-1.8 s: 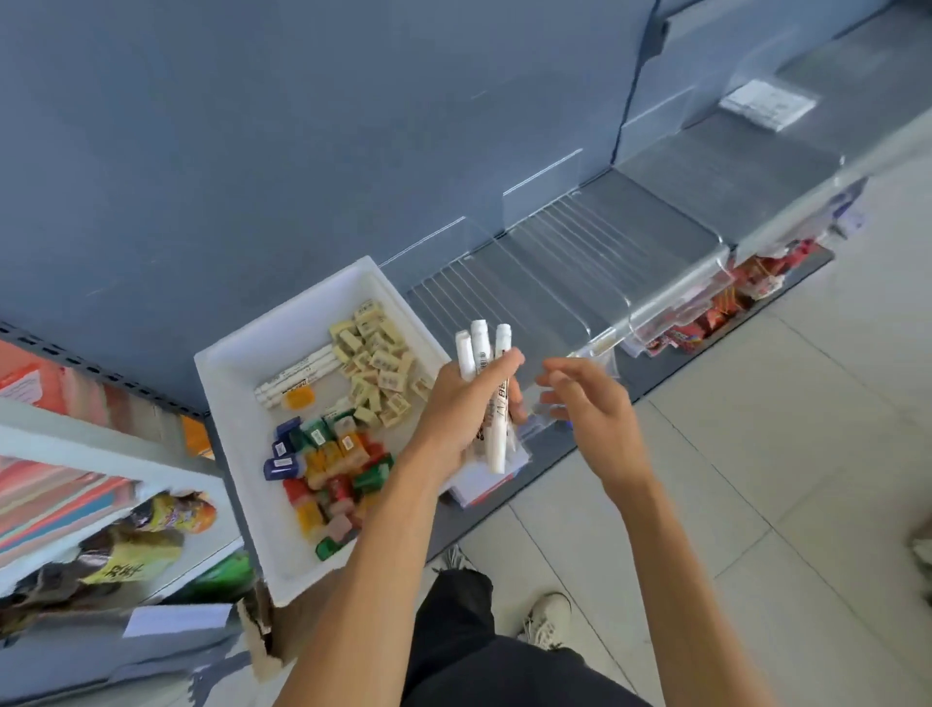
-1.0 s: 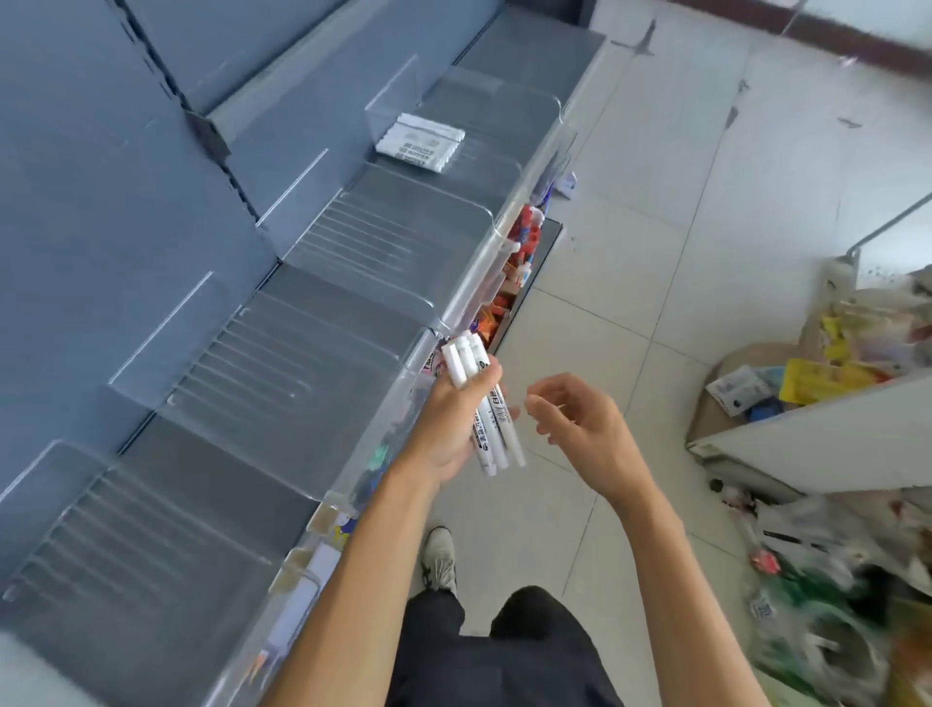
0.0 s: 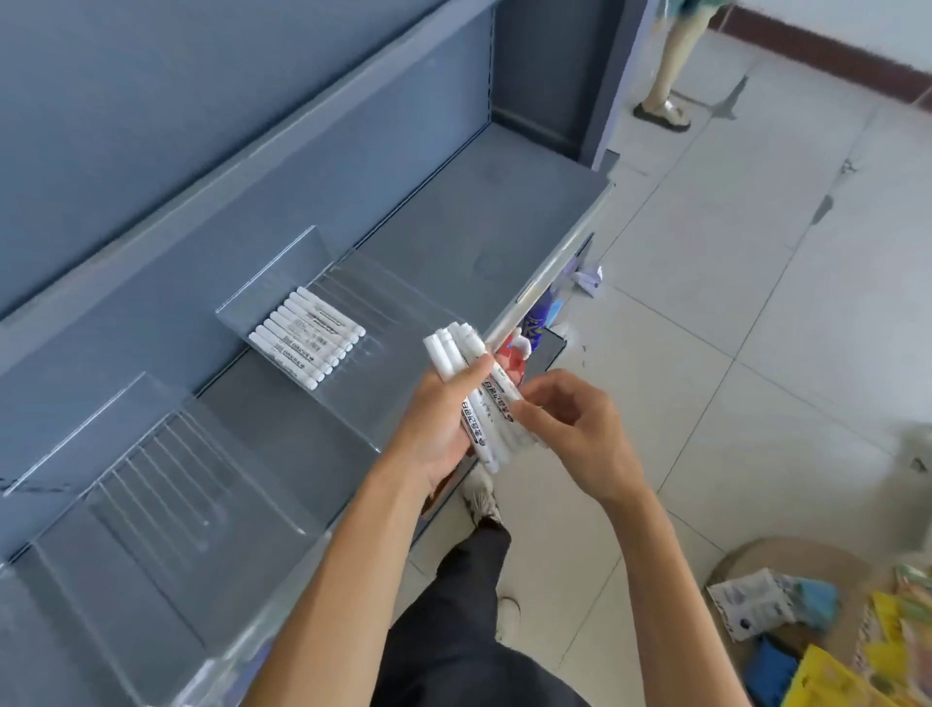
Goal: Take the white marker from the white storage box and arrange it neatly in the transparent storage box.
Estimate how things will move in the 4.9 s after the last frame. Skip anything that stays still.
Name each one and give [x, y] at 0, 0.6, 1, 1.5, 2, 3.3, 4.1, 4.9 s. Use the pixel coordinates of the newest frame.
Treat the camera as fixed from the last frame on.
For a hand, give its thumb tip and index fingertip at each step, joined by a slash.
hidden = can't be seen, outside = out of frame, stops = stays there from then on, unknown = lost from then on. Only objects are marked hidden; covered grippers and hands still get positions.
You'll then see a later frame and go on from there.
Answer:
bunch of white markers: [478, 394] [396, 246] [366, 275] [330, 319] [328, 332] [327, 338] [315, 322] [308, 320]
white marker: hidden [410, 229] [380, 249] [337, 274] [335, 295] [337, 297] [328, 276] [327, 291]
left hand: [492, 358]/[508, 357] [393, 225]/[394, 209] [355, 248]/[356, 236] [324, 297]/[316, 283] [337, 321]/[321, 304] [327, 320]/[317, 307] [312, 305]/[306, 295] [313, 305]/[301, 287]
right hand: [512, 402]/[519, 404] [420, 240]/[422, 236] [382, 252]/[387, 253] [347, 273]/[339, 269] [346, 299]/[338, 293] [351, 311]/[361, 303] [323, 269]/[321, 273] [337, 292]/[326, 283]

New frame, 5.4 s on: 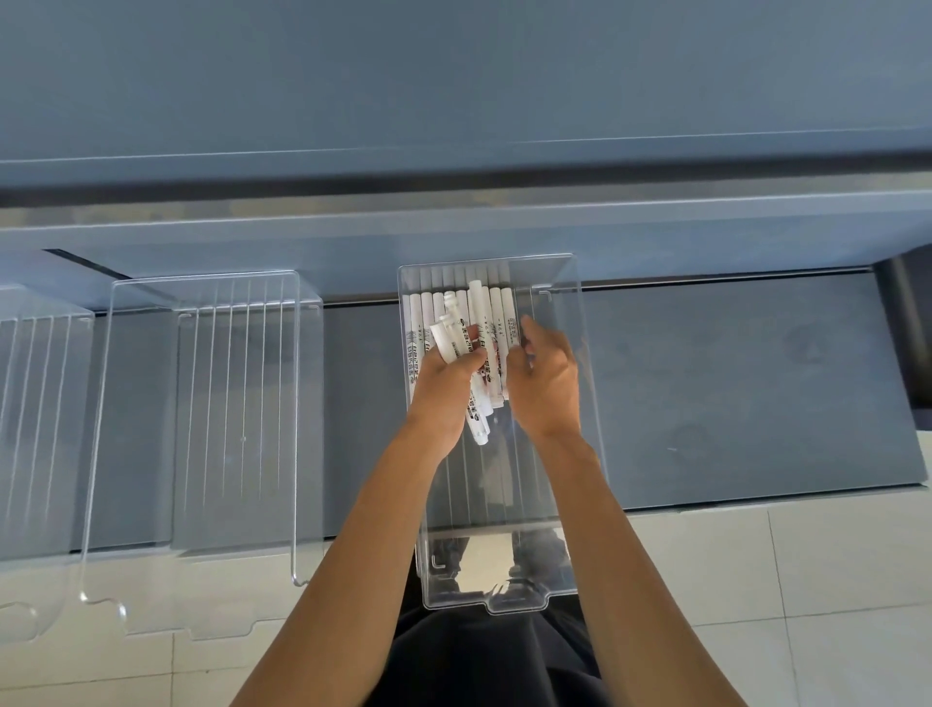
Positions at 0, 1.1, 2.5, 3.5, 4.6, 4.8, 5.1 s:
bunch of white markers: [465, 367] [468, 386] [462, 376] [484, 416] [459, 417] [456, 406] [454, 390]
white marker: [486, 341] [531, 341] [523, 337] stops
white marker: hidden hidden hidden [515, 367] [535, 385] [539, 363] [528, 338]
left hand: [485, 353]/[494, 328] [487, 355]/[501, 338] [479, 353]/[491, 336] [509, 382]/[517, 361] [487, 376]/[500, 361] [485, 365]/[497, 351] [483, 351]/[495, 336]
right hand: [521, 346]/[512, 325] [538, 356]/[533, 338] [531, 380]/[518, 341] [514, 409]/[521, 396] [541, 380]/[532, 386] [543, 363]/[540, 359] [540, 365]/[540, 342]

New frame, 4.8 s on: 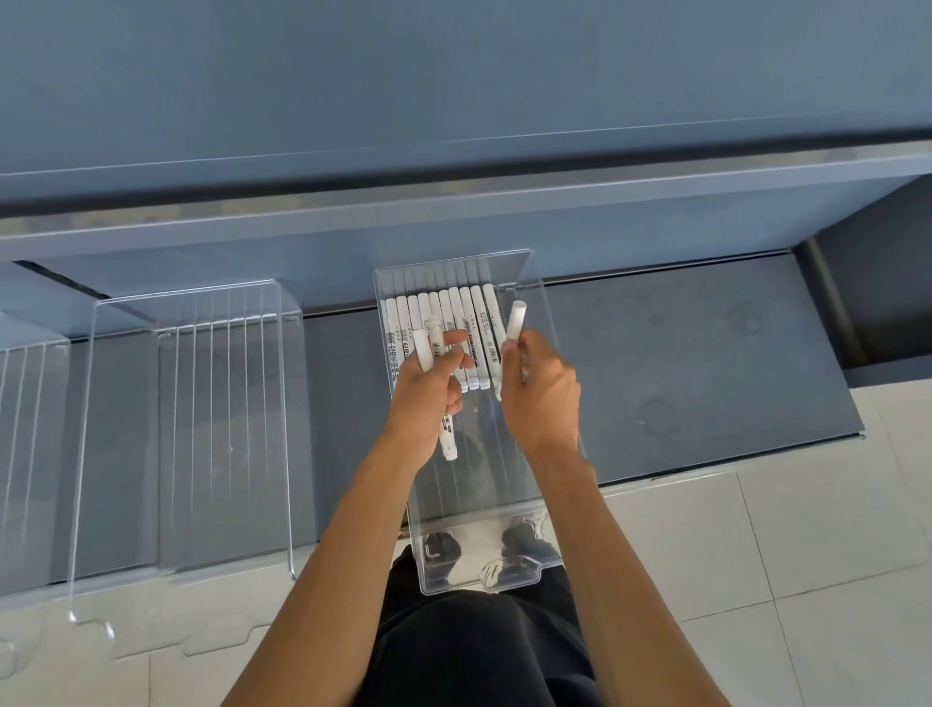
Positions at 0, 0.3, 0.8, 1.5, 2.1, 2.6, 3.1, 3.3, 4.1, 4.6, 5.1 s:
bunch of white markers: [437, 391] [435, 378] [437, 371] [458, 379] [486, 404] [465, 397] [458, 400] [455, 394] [463, 380] [468, 372] [471, 383]
white marker: [510, 347] [497, 327] [509, 324] stops
white marker: hidden hidden hidden hidden [493, 363] [496, 352] [514, 356] [514, 330] [524, 327] stops
left hand: [461, 351]/[470, 336] [458, 340]/[468, 324] [456, 333]/[467, 319] [460, 339]/[467, 334] [485, 349]/[509, 348] [469, 344]/[490, 345] [465, 351]/[480, 360] [464, 345]/[477, 353] [476, 337]/[480, 341] [471, 333]/[475, 331] [461, 334]/[481, 322]
right hand: [513, 343]/[510, 341] [511, 349]/[509, 328] [497, 361]/[508, 322] [489, 367]/[490, 362] [499, 384]/[499, 382] [515, 371]/[507, 361] [523, 355]/[527, 338] [516, 341]/[523, 329] [522, 330]/[514, 322] [487, 342]/[487, 348] [466, 375]/[474, 375]

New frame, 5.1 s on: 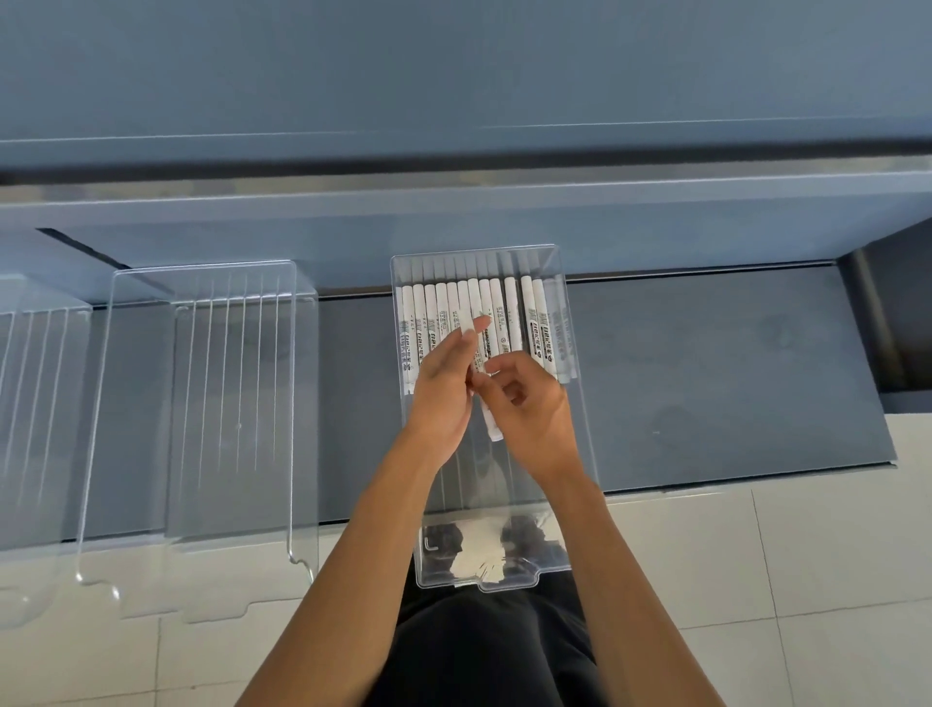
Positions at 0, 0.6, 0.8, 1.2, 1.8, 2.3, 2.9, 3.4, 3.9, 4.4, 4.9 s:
bunch of white markers: [481, 382] [451, 341] [420, 334] [409, 336] [424, 348] [424, 348] hidden hidden hidden hidden hidden
left hand: [474, 331]/[495, 320] [415, 352]/[434, 332] [381, 360]/[394, 326] [357, 373]/[369, 347] [337, 509]/[339, 468] outside outside outside outside outside outside
right hand: [475, 374]/[484, 374] [447, 335]/[448, 334] [418, 326]/[428, 318] [413, 334]/[406, 325] [425, 440]/[411, 416] outside outside outside outside outside outside

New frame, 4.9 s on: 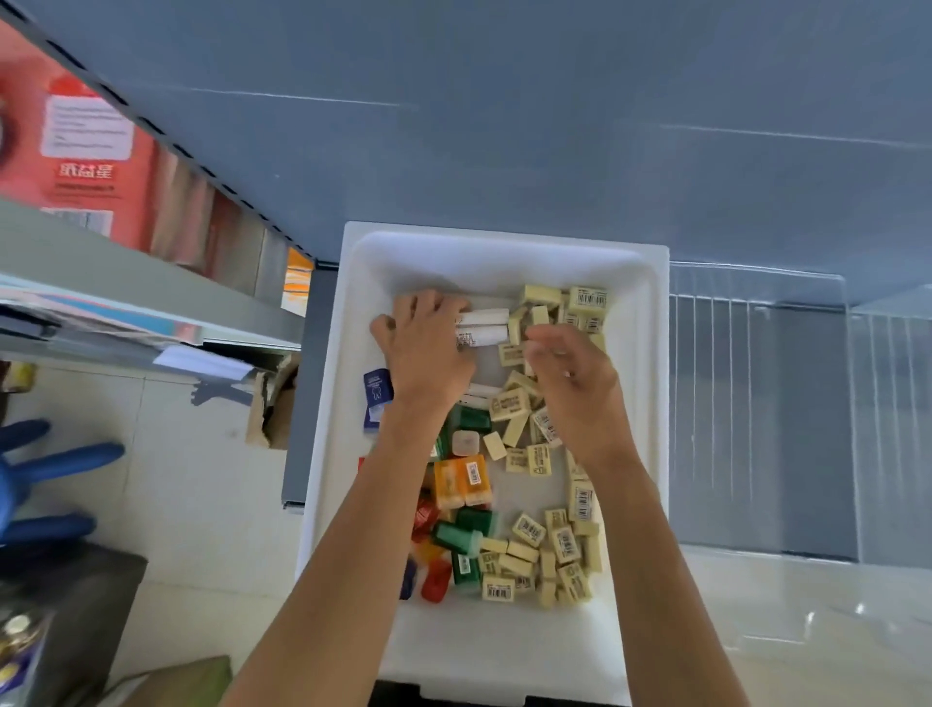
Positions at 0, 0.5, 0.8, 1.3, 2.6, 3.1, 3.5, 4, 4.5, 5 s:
bunch of white markers: [466, 327] [469, 315] [482, 359] [467, 382] [476, 392] [477, 393] [475, 326] [489, 436] [827, 706] outside
white marker: hidden hidden hidden hidden hidden hidden hidden [533, 439] outside outside
left hand: [461, 341]/[467, 305] [477, 336]/[470, 320] [488, 383]/[475, 341] [474, 389]/[477, 355] [481, 415]/[475, 389] [469, 423]/[470, 391] [494, 343]/[483, 321] [535, 407]/[551, 392] outside outside
right hand: [532, 343]/[523, 331] [539, 334]/[522, 322] [546, 329]/[530, 314] [516, 340]/[520, 314] [507, 393]/[494, 362] [526, 372]/[501, 350] [522, 344]/[518, 340] [519, 471]/[537, 436] outside outside

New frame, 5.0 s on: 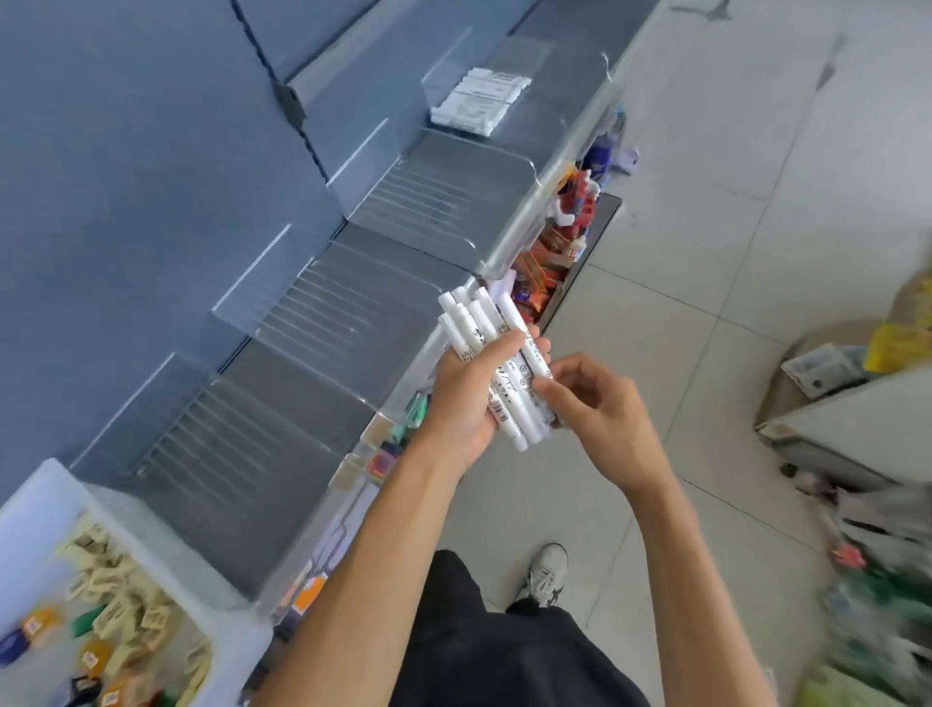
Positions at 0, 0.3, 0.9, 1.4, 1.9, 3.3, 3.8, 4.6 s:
bunch of white markers: [495, 367] [581, 271] [681, 71] outside [533, 24] [462, 95] [460, 92] [478, 71]
white marker: [529, 353] [629, 234] [721, 18] outside outside [469, 68] [471, 76] [472, 53]
left hand: [520, 338]/[528, 329] [608, 247]/[612, 240] [700, 60]/[701, 59] outside [532, 4]/[524, 8] [450, 82]/[452, 89] [450, 80]/[451, 84] [468, 57]/[468, 58]
right hand: [534, 381]/[539, 389] [623, 274]/[620, 287] [708, 77]/[709, 85] outside [549, 14]/[559, 19] [474, 100]/[469, 102] [474, 109]/[463, 104] [485, 83]/[471, 91]

